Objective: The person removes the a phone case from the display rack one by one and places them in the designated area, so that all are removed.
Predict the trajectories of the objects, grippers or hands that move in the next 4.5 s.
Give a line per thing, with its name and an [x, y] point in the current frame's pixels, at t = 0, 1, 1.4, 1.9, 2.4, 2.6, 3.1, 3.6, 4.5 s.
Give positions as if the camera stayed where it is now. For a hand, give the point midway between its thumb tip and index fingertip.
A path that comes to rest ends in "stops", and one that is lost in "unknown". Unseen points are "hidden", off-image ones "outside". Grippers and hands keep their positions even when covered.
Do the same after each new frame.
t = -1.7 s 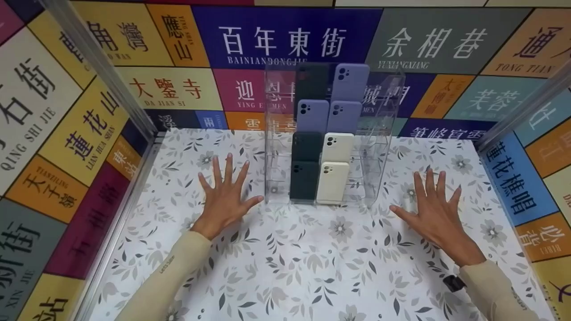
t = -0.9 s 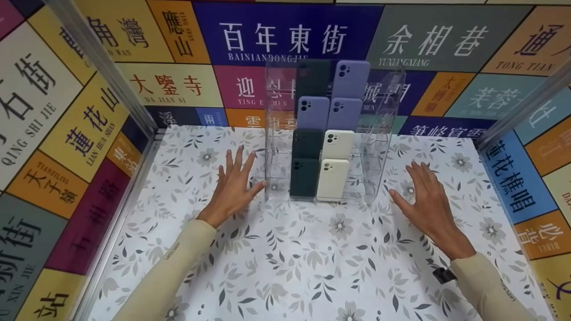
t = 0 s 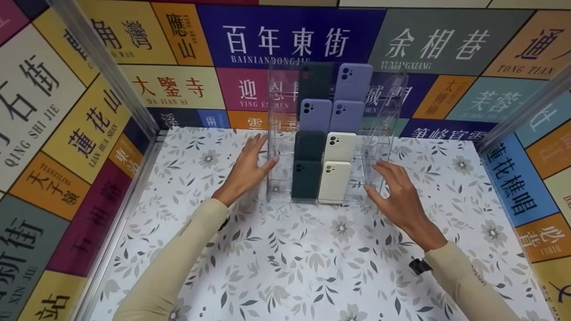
cream phone case: [335, 181] [335, 181] [335, 181] [335, 181] [335, 182] [338, 180] [335, 189] [313, 208] [285, 219]
left hand: [278, 142] [277, 115] stops
right hand: [374, 173] [357, 172] [354, 169] [352, 166] [352, 166] [356, 165] [354, 173] [331, 190] [303, 196]

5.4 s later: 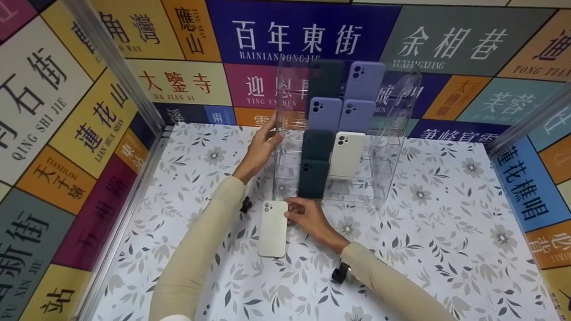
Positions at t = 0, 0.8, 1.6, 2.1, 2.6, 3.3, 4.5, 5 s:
dark green phone case: [312, 179] [312, 179] [312, 179] [312, 179] [312, 179] [313, 179] [320, 184] [314, 203]
right hand: [290, 204] [286, 204] [320, 191] [335, 178] [336, 167] [329, 163] [338, 169] [331, 187]

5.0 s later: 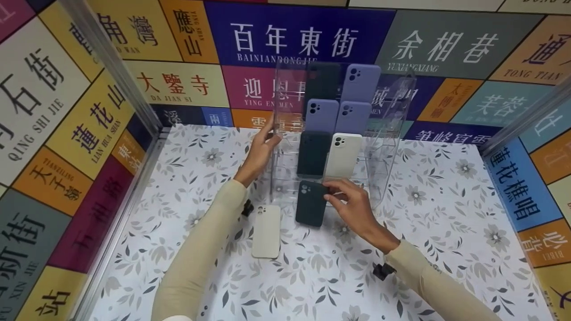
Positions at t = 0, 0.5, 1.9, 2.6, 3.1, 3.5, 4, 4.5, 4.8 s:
dark green phone case: [311, 203] [305, 217] [295, 232] [290, 232] stops
right hand: [328, 187] [323, 197] [311, 206] [306, 206] [312, 203] [326, 198] [344, 187] [356, 176] [362, 166]

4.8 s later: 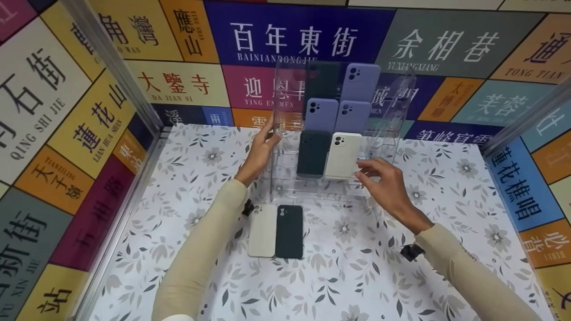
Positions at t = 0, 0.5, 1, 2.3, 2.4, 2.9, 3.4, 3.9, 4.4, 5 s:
cream phone case: [344, 154] [344, 154] [343, 155] [348, 153] [350, 154] [350, 173] [348, 190] [342, 203] [334, 211] [322, 224]
right hand: [362, 165] [366, 151] [366, 140] [371, 137] [373, 138] [372, 156] [368, 173] [361, 185] [352, 192] [341, 199]

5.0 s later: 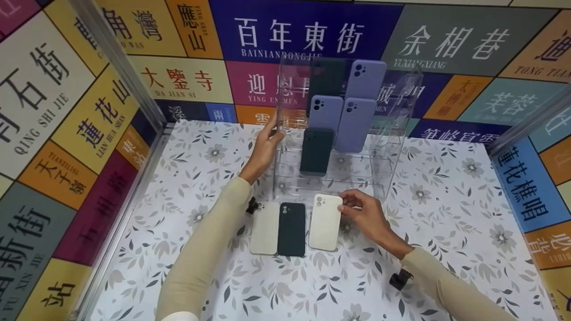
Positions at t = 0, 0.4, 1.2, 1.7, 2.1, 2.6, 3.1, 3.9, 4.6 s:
cream phone case: [325, 222] [320, 229] [318, 232] [314, 232] stops
right hand: [344, 198] [338, 203] [334, 206] [329, 205] [329, 206] [340, 195] [348, 185] [356, 164] [350, 144]

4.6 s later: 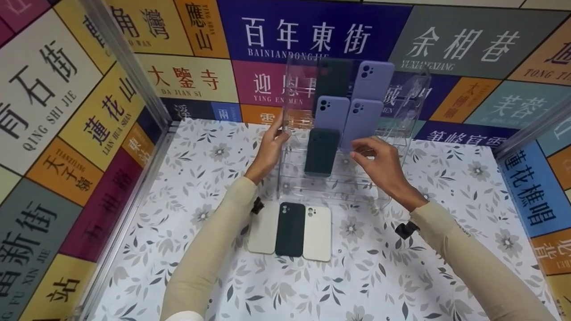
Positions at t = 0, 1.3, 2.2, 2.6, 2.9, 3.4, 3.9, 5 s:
dark green phone case: [322, 152] [321, 153] [354, 159] [362, 173] [364, 185] [364, 204] [358, 219] [344, 236]
right hand: [356, 146] [342, 136] [377, 140] [384, 154] [385, 167] [386, 185] [378, 197] [359, 210]

